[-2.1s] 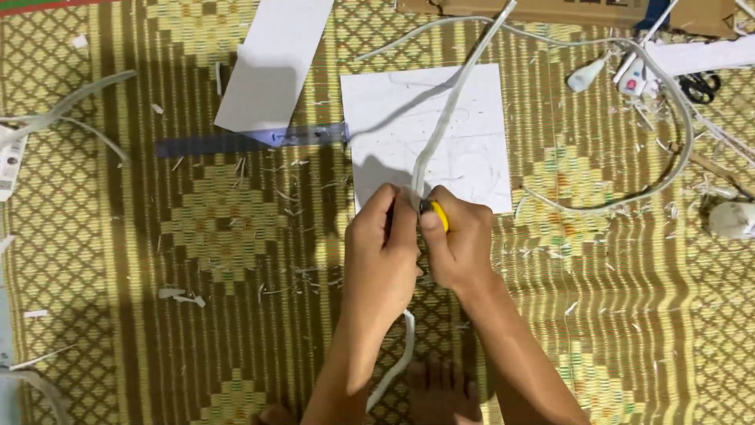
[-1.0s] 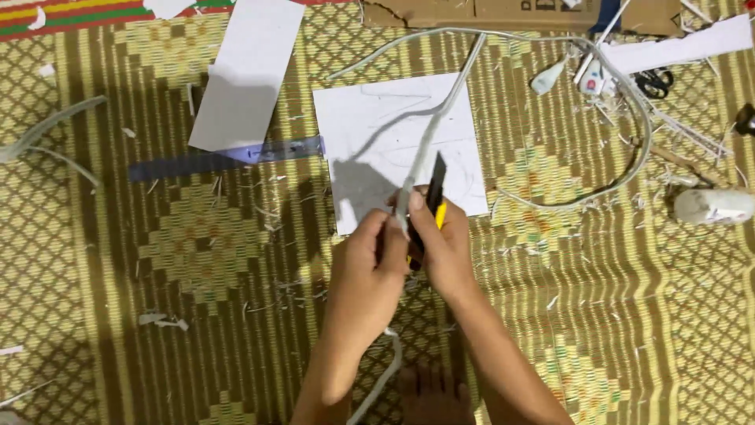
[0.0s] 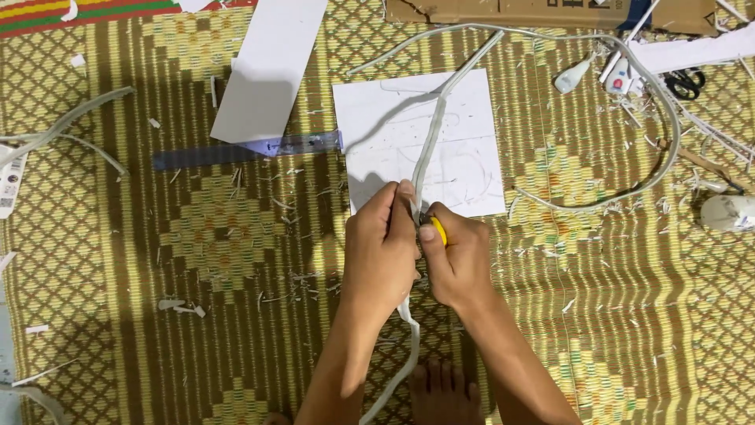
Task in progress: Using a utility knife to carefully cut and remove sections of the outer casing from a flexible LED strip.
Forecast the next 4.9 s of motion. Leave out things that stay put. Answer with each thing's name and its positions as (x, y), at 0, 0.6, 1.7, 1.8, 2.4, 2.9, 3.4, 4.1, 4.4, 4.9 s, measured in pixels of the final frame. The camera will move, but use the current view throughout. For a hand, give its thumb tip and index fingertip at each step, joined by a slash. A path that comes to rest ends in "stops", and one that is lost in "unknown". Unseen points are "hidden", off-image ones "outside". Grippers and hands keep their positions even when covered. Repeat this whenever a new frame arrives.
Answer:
white flexible LED strip: (418, 198) (407, 198) (414, 195) (415, 194) (409, 190) (388, 161) (384, 169) (397, 193) (431, 227) (402, 209)
yellow and black utility knife: (435, 228) (424, 219) (461, 194) (463, 192) (459, 153) (409, 182) (410, 194) (474, 180) (465, 186) (463, 202)
left hand: (402, 187)/(419, 226) (391, 196)/(416, 235) (398, 203)/(413, 242) (398, 202)/(413, 243) (402, 201)/(411, 203) (388, 170)/(394, 171) (376, 172)/(392, 183) (388, 203)/(408, 223) (411, 219)/(435, 246) (393, 216)/(410, 228)
right hand: (426, 224)/(425, 248) (421, 228)/(413, 226) (442, 177)/(413, 178) (425, 180)/(409, 175) (427, 144)/(415, 133) (414, 178)/(403, 200) (393, 192)/(403, 199) (485, 178)/(454, 196) (439, 169)/(425, 190) (492, 171)/(436, 188)

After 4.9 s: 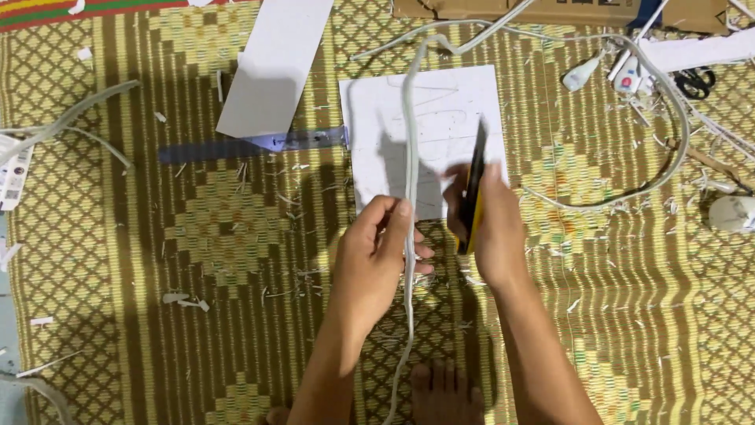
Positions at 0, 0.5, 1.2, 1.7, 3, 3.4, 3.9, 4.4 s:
white flexible LED strip: (410, 201) (435, 207) (422, 198) (412, 201) (413, 217) (373, 215) (375, 224) (359, 227)
yellow and black utility knife: (472, 195) (480, 202) (470, 188) (432, 217) (450, 219) (435, 233) (493, 180) (472, 132)
left hand: (402, 208)/(418, 220) (410, 204)/(434, 225) (421, 203)/(428, 216) (400, 197)/(421, 219) (399, 219)/(414, 254) (364, 215)/(379, 245) (369, 232)/(381, 258) (356, 242)/(357, 256)
right hand: (502, 164)/(445, 181) (453, 190)/(445, 197) (442, 176)/(423, 172) (434, 214)/(418, 236) (447, 219)/(437, 227) (439, 238)/(423, 253) (458, 178)/(463, 172) (442, 149)/(455, 136)

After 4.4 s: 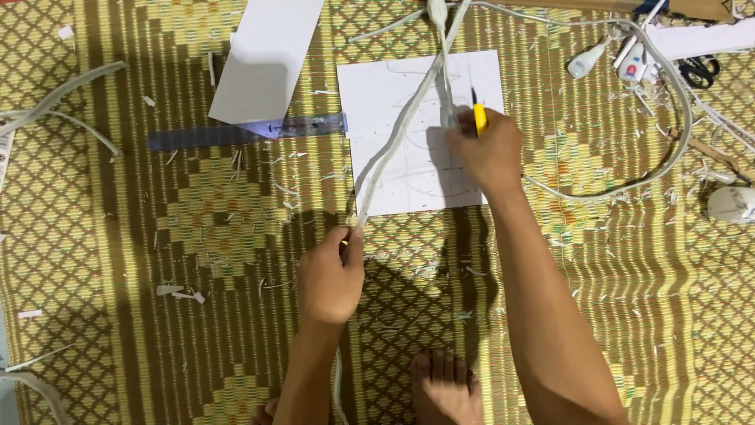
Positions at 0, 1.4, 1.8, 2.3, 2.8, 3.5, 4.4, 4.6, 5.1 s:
white flexible LED strip: (361, 218) (384, 150) (384, 150) (384, 150) (384, 150) (421, 220) (429, 204) (428, 203) (417, 192)
yellow and black utility knife: (479, 117) (491, 228) (483, 224) (490, 229) (481, 223) (471, 211) (493, 188) (482, 189) (467, 224)
white power cord with inline module: (438, 14) (320, 4) (342, 12) (298, 49) (132, 103) stops
left hand: (357, 234)/(358, 248) (399, 197)/(418, 175) (421, 217)/(430, 190) (399, 204)/(402, 170) (249, 231)/(225, 208) (417, 237)/(419, 216) (418, 234)/(425, 226) (421, 234)/(425, 226) (421, 216)/(419, 193)
right hand: (447, 135)/(460, 121) (456, 239)/(438, 217) (418, 241)/(432, 219) (419, 242)/(440, 216) (450, 215)/(450, 213) (433, 206)/(428, 193) (449, 190)/(445, 159) (448, 184)/(443, 154) (466, 216)/(445, 237)

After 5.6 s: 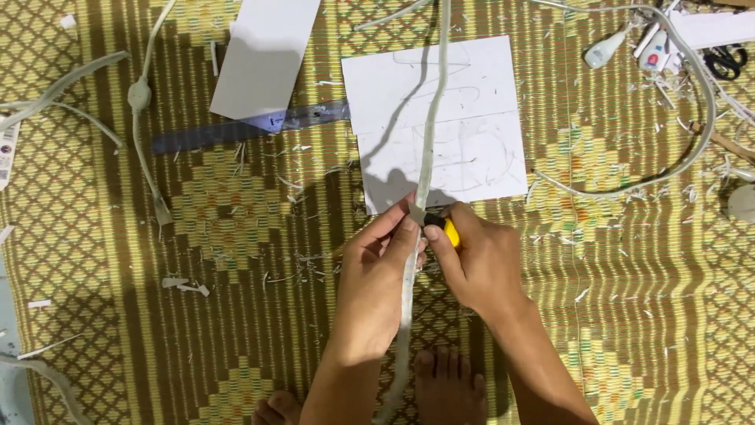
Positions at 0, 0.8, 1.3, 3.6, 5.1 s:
white flexible LED strip: (419, 213) (410, 209) (402, 214) (385, 181) (417, 154)
yellow and black utility knife: (446, 229) (442, 222) (437, 225) (485, 192) (485, 192)
left hand: (415, 227)/(421, 200) (396, 236)/(405, 207) (394, 241)/(397, 206) (361, 240)/(360, 217) (375, 237)/(373, 211)
right hand: (431, 227)/(445, 226) (425, 221)/(444, 219) (425, 226)/(425, 211) unknown

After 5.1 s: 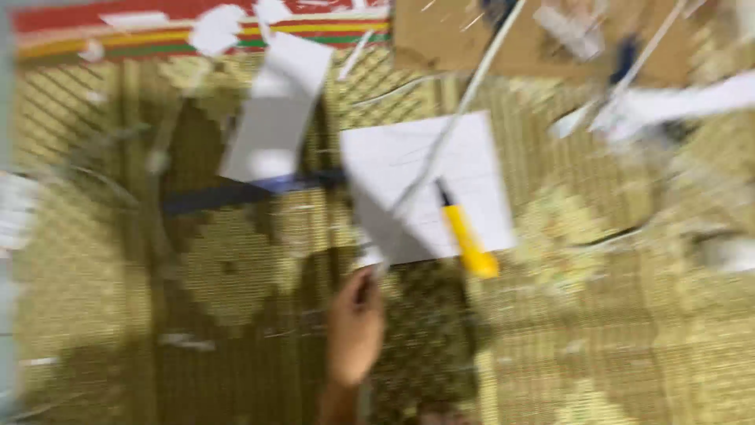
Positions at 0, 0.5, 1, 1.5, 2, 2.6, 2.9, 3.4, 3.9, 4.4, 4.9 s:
white flexible LED strip: (403, 207) (367, 223) (278, 114) hidden (154, 216) (315, 345) (355, 384) (387, 349) (356, 367) (312, 352) (360, 411)
yellow and black utility knife: (465, 233) (448, 219) (444, 222) hidden (606, 263) (515, 319) (532, 349) (536, 334) (455, 326) (450, 315) (590, 296)
left hand: (370, 287)/(369, 265) (357, 254)/(360, 237) (270, 140)/(284, 87) unknown

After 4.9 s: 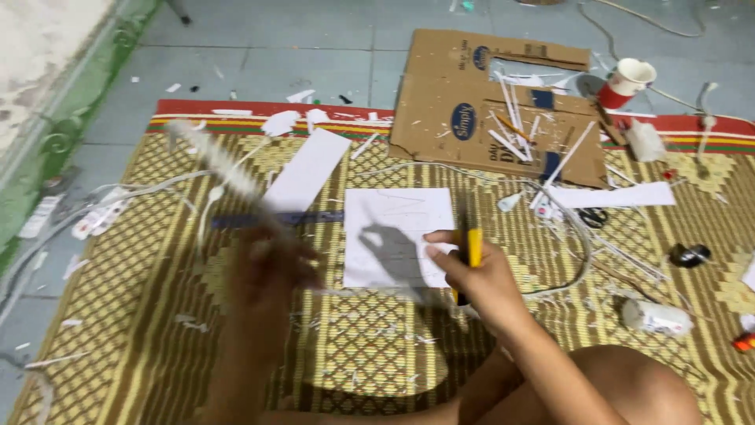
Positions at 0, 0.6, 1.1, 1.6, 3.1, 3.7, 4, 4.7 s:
white flexible LED strip: (342, 293) (397, 319) (405, 279) (407, 280) (411, 286) (398, 270) (404, 276) (416, 283)
yellow and black utility knife: (470, 248) (477, 246) (466, 250) (459, 244) (441, 247) (428, 250) (425, 242) (460, 235)
left hand: (293, 257)/(293, 244) (408, 303)/(413, 300) (405, 289)/(409, 291) (407, 290)/(416, 273) (406, 302)/(422, 291) (400, 281)/(410, 292) (405, 288)/(419, 294) (410, 293)/(432, 283)
right hand: (431, 259)/(425, 246) (444, 250)/(434, 225) (428, 259)/(420, 242) (428, 253)/(413, 241) (412, 254)/(405, 243) (403, 249)/(402, 255) (404, 241)/(387, 244) (443, 230)/(428, 226)

